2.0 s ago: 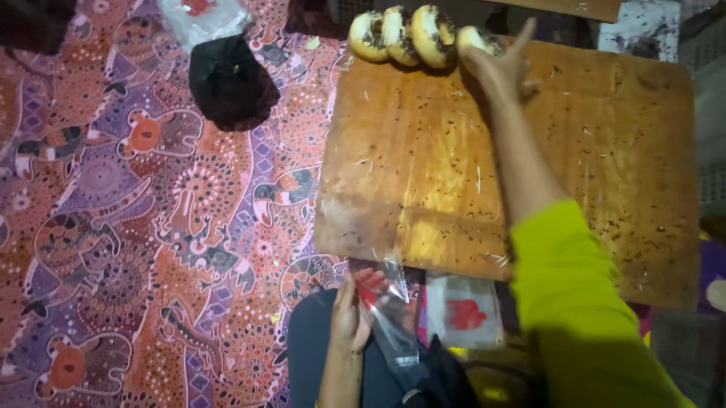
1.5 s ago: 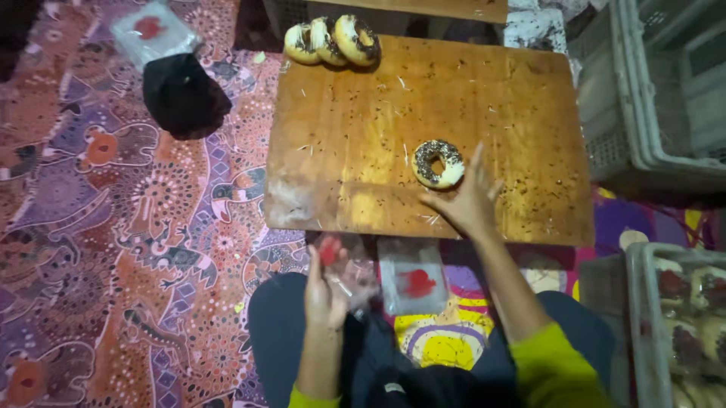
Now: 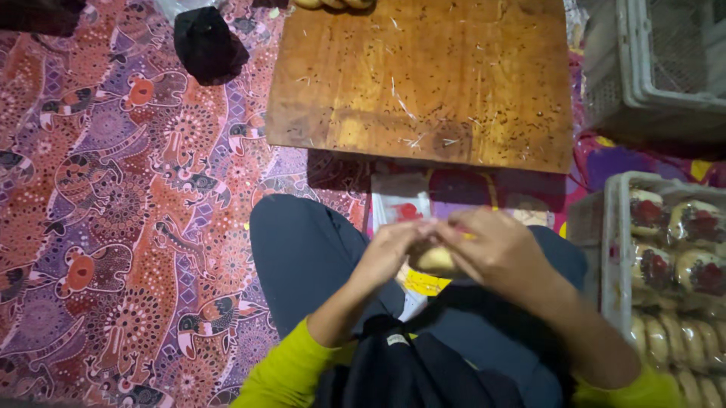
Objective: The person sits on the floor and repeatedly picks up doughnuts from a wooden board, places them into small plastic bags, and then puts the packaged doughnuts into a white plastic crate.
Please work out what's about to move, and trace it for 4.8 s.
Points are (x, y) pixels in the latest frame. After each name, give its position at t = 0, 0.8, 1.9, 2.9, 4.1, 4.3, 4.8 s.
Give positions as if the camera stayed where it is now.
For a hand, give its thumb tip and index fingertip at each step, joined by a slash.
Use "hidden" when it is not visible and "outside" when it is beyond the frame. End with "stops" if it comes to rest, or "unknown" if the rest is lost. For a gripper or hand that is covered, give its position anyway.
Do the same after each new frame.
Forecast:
doughnut with chocolate sprinkles and white topping: (437, 257) (407, 269) (457, 202) hidden hidden hidden (471, 202)
doughnut with chocolate sprinkles and white topping: (358, 3) (358, 3) (358, 3) (358, 3) (398, 185) (409, 198) (419, 199)
clear plastic bag with red logo: (437, 254) (407, 274) (457, 204) hidden hidden hidden (471, 203)
clear plastic bag with red logo: hidden hidden (387, 208) (297, 205) (344, 187) (395, 187) (416, 198)
left hand: (423, 235)/(436, 236) (396, 245)/(414, 239) (375, 230)/(365, 205) (267, 199)/(283, 193) (310, 171)/(331, 163) (367, 178)/(374, 166) (411, 204)/(413, 193)
right hand: (453, 250)/(446, 231) (415, 270)/(408, 246) (470, 193)/(479, 185) (360, 108)/(365, 78) (400, 200)/(455, 124) (415, 220)/(470, 150) (448, 226)/(482, 193)

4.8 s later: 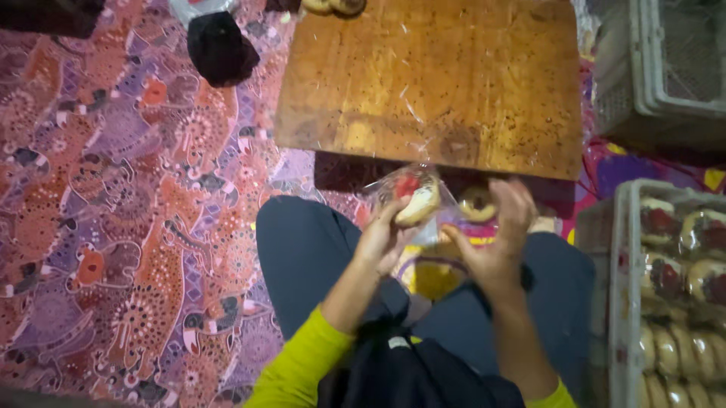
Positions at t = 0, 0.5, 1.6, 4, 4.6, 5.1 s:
doughnut with chocolate sprinkles and white topping: (415, 197) (433, 277) (280, 235) hidden hidden hidden
doughnut with chocolate sprinkles and white topping: (347, 5) hidden hidden hidden (412, 133) (411, 200)
clear plastic bag with red logo: (412, 195) (433, 273) (286, 239) hidden hidden hidden
clear plastic bag with red logo: hidden hidden (377, 208) (303, 195) (310, 176) (369, 189)
left hand: (406, 201)/(409, 190) (423, 260)/(432, 258) (269, 266)/(270, 265) (278, 191)/(299, 184) (282, 172)/(309, 165) (333, 180)/(359, 164)
right hand: (441, 223)/(475, 190) (449, 269)/(448, 256) (329, 244)/(328, 238) (319, 5)/outside (399, 157)/(451, 100) (401, 238)/(468, 179)

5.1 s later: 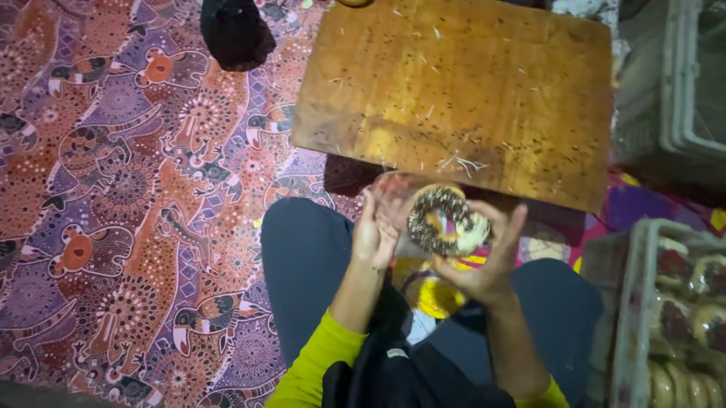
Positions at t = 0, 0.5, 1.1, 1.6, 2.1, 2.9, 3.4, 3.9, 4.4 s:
doughnut with chocolate sprinkles and white topping: (446, 221) (442, 208) (467, 281) (415, 351) (388, 302) (421, 244) (501, 223) (501, 223) hidden
clear plastic bag with red logo: (399, 204) (444, 208) (469, 276) (416, 355) (387, 306) (421, 245) (499, 225) (499, 225) hidden
clear plastic bag with red logo: hidden hidden hidden (411, 221) (411, 221) (411, 221) (411, 221) (411, 226) (300, 196)
left hand: (361, 190)/(388, 175) (447, 217)/(445, 210) (447, 252)/(461, 249) (416, 337)/(426, 335) (358, 273)/(369, 269) (372, 282)/(368, 259) (403, 247)/(392, 206) (395, 233)/(386, 207) (302, 206)/(313, 196)
right hand: (432, 260)/(520, 211) (450, 257)/(517, 205) (496, 271)/(490, 250) (490, 320)/(496, 264) (411, 264)/(401, 259) (434, 241)/(438, 227) (402, 220)/(406, 217) (398, 227)/(407, 232) (355, 123)/(356, 109)

